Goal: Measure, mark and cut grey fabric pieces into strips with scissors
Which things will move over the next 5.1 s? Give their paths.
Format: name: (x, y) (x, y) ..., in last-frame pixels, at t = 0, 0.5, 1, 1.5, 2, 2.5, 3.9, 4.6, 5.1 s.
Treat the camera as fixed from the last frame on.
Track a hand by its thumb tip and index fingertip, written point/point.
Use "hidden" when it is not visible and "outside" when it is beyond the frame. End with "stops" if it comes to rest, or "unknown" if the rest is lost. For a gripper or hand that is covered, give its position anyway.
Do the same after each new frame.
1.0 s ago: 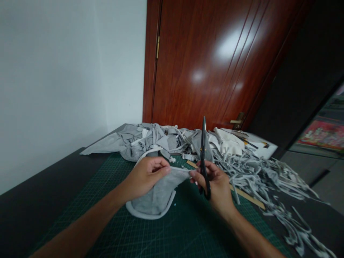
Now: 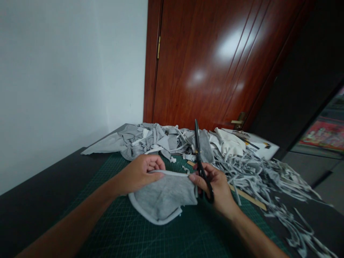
black scissors: (199, 163) (199, 162) (196, 165) (195, 164) (191, 166) (191, 168) (197, 168) (202, 164) (201, 163)
grey hemmed fabric piece: (164, 195) (163, 202) (169, 196) (168, 193) (164, 190) (165, 186) (183, 203) (175, 190) (175, 192)
left hand: (165, 177)/(163, 174) (179, 173)/(175, 182) (177, 179)/(178, 176) (179, 166)/(177, 175) (178, 160)/(174, 173) (172, 154)/(170, 163) (183, 182)/(185, 163) (176, 164)/(171, 174) (180, 167)/(177, 176)
right hand: (189, 175)/(193, 170) (186, 178)/(193, 168) (182, 178)/(190, 173) (180, 184)/(189, 172) (181, 184)/(186, 172) (179, 184)/(186, 177) (184, 182)/(190, 173) (189, 176)/(194, 166) (182, 182)/(193, 168)

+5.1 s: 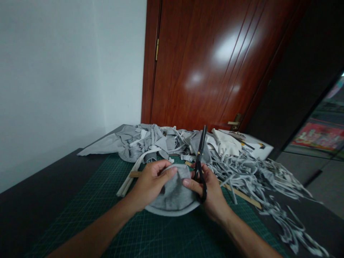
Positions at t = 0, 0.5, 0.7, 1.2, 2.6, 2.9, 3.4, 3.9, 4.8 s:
grey hemmed fabric piece: (173, 192) (167, 183) (167, 184) (170, 206) (172, 213) (172, 204) (171, 208) (168, 205) (165, 191)
left hand: (179, 167)/(175, 177) (166, 153)/(163, 166) (170, 161)/(166, 161) (181, 178)/(174, 189) (185, 192)/(178, 187) (178, 175)/(176, 181) (179, 178)/(176, 189) (174, 185)/(170, 181) (165, 163)/(161, 172)
right hand: (181, 183)/(191, 168) (182, 180)/(192, 168) (183, 179)/(192, 168) (183, 184)/(197, 166) (184, 180)/(192, 169) (186, 178)/(193, 168) (178, 199)/(190, 172) (187, 175)/(195, 169) (189, 172)/(195, 168)

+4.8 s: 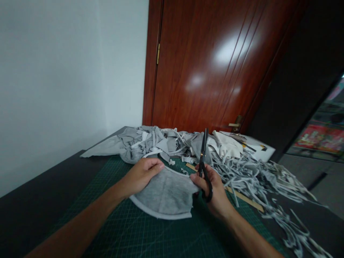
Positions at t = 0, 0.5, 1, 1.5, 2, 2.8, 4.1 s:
black scissors: (203, 165) (207, 163) (207, 164) (206, 164) (191, 171) (190, 172) (204, 165)
grey hemmed fabric piece: (166, 193) (167, 193) (168, 188) (165, 188) (159, 193) (170, 203) (163, 183)
left hand: (166, 165)/(162, 174) (162, 173)/(159, 171) (159, 159)/(155, 171) unknown
right hand: (189, 174)/(196, 170) (194, 171)/(200, 167) (195, 170)/(200, 167) (194, 170)/(199, 168) (183, 189)/(186, 177) (178, 194)/(185, 177) (191, 174)/(196, 167)

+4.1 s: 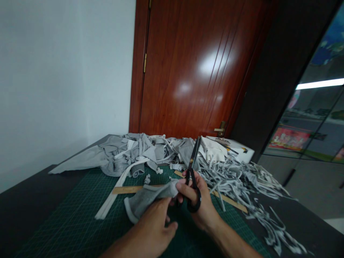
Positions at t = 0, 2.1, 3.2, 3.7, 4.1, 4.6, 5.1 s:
black scissors: (190, 173) (178, 183) (185, 177) (188, 174) (187, 174) (177, 180) (173, 184)
grey hemmed fabric piece: (149, 197) (152, 194) (160, 185) (165, 185) (164, 188) (155, 219) (153, 226)
right hand: (177, 184)/(183, 176) (166, 193)/(173, 188) (171, 187)/(179, 182) (171, 191)/(181, 178) (170, 193)/(180, 177) (161, 210)/(169, 185) (161, 216)/(167, 187)

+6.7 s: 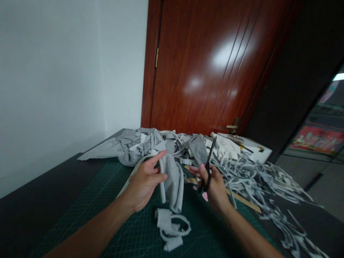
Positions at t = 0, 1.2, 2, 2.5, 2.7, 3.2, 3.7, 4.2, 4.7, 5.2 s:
black scissors: (207, 167) (201, 166) (205, 165) (203, 166) (200, 167) (183, 187) (181, 199) (179, 198) stops
grey hemmed fabric piece: (173, 181) (179, 182) (180, 177) (179, 178) (173, 171) (144, 151) (140, 149) (142, 150) stops
left hand: (173, 177)/(166, 152) (172, 187)/(178, 161) (176, 198)/(168, 152) (175, 197)/(166, 150) (171, 189)/(159, 143) (152, 167)/(134, 129) (148, 165)/(130, 128) (150, 167)/(134, 128) stops
right hand: (197, 164)/(201, 167) (189, 177)/(195, 167) (192, 174)/(199, 166) (192, 171)/(197, 168) (196, 167)/(192, 170) (191, 203)/(176, 194) (194, 224)/(177, 210) (188, 225)/(175, 207) (185, 226)/(174, 209) (187, 226)/(171, 205)

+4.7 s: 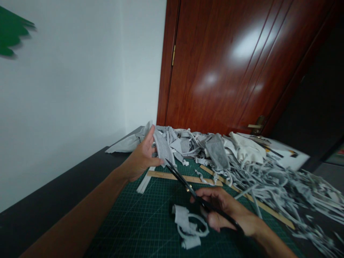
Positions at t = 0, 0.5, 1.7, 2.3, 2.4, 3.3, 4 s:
black scissors: (196, 197) (196, 195) (191, 192) stops
right hand: (205, 225)/(191, 206) (206, 225)/(189, 202) (195, 224)/(188, 206) (194, 222)/(185, 205) (194, 222)/(185, 204) (193, 222)/(185, 203) (191, 223)/(182, 201)

